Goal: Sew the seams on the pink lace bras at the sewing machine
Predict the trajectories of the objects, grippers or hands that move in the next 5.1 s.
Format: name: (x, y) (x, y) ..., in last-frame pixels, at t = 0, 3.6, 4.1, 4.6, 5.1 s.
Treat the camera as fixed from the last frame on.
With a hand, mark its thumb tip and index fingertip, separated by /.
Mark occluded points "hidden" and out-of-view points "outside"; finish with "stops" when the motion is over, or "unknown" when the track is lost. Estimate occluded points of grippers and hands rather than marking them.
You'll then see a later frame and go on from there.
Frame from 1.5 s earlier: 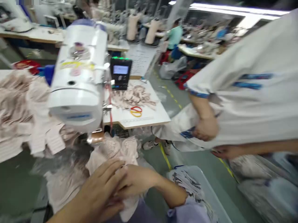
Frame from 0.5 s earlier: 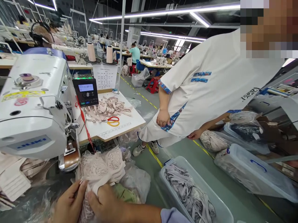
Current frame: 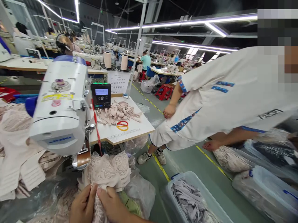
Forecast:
pink lace bra: (99, 201) (81, 168) (79, 170) (81, 172) (80, 174)
right hand: (95, 189)/(94, 199) (85, 158)/(88, 158) (96, 154)/(94, 151) (107, 162)/(107, 162) (107, 167)/(110, 168)

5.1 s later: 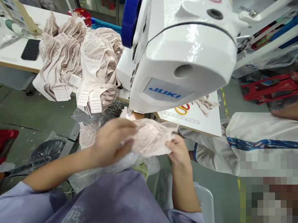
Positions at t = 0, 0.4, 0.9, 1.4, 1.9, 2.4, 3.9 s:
pink lace bra: (148, 136) (135, 142) (133, 125) (134, 124) (134, 126) (135, 135) (134, 144)
pink lace bra: (88, 135) (88, 135) (88, 135) (88, 135) (88, 135) (88, 135) (88, 174)
left hand: (132, 137)/(138, 132) (134, 128)/(130, 131) (126, 109)/(126, 111) (124, 109)/(124, 110) (129, 141)/(124, 122) (112, 133)/(117, 125) (95, 143)/(99, 143)
right hand: (161, 140)/(158, 140) (138, 129)/(140, 136) (139, 116)/(140, 120) (139, 117)/(144, 125) (146, 123)/(151, 131) (162, 134)/(161, 138) (97, 177)/(108, 175)

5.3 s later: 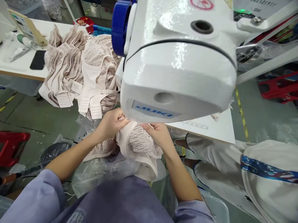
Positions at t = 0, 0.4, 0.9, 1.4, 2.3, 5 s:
pink lace bra: (137, 142) (138, 143) (134, 141) (139, 146) (137, 155) (137, 133)
left hand: (128, 120)/(124, 122) (127, 119)/(124, 120) (122, 117)/(118, 119) (121, 121)/(119, 116) (135, 151)/(126, 154) (123, 114)/(123, 113)
right hand: (141, 124)/(143, 129) (142, 123)/(140, 122) (141, 152)/(137, 147) (156, 158)/(152, 155) (140, 152)/(139, 155) (156, 135)/(151, 130)

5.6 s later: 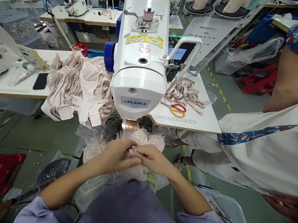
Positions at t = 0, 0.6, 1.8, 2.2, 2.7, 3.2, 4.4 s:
pink lace bra: (133, 160) (130, 137) (132, 136) (135, 139) (136, 144) (136, 144) hidden
pink lace bra: (95, 151) (95, 151) (95, 151) (95, 151) (95, 160) (98, 167) (130, 145)
left hand: (138, 159)/(136, 150) (124, 120)/(123, 121) (119, 147)/(120, 137) (108, 142)/(113, 133) (93, 152)/(91, 155) (98, 158)/(97, 160) (128, 131)/(122, 135)
right hand: (133, 154)/(138, 164) (134, 123)/(143, 131) (146, 134)/(146, 139) (166, 140)/(165, 143) (144, 150)/(144, 146) (102, 180)/(110, 176) (137, 132)/(138, 137)

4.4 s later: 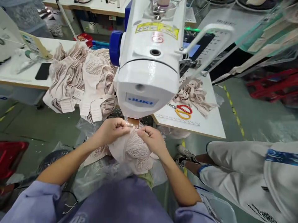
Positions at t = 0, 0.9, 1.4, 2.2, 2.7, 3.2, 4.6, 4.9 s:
pink lace bra: (133, 147) (133, 133) (131, 135) (143, 166) (134, 137) (133, 132) (136, 133) (143, 135)
left hand: (130, 128)/(122, 131) (125, 118)/(122, 119) (123, 117)/(120, 118) (144, 176)/(143, 160) (130, 122)/(121, 125) (129, 112)/(121, 115) (126, 113)/(124, 112) (116, 116)/(117, 111)
right hand: (138, 130)/(139, 135) (139, 121)/(140, 123) (139, 146)/(136, 148) (141, 168)/(135, 170) (137, 126)/(142, 131) (138, 120)/(137, 119) (152, 133)/(148, 132) (166, 128)/(163, 127)

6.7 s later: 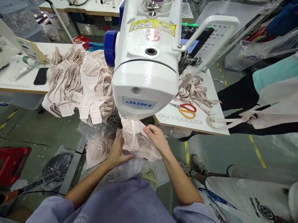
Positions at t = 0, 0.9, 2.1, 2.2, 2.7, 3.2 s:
pink lace bra: (134, 135) (141, 147) (158, 145) stops
pink lace bra: (98, 149) (98, 149) (134, 173) (144, 174) (140, 167) (136, 162)
left hand: (133, 151)/(125, 131) (118, 151)/(118, 145) (129, 163)/(131, 161) (137, 164)/(134, 161) (138, 153)/(136, 153) (137, 160)/(129, 163)
right hand: (143, 127)/(149, 135) (174, 151)/(176, 150) (143, 211)/(147, 196) (155, 200)/(152, 176) unknown

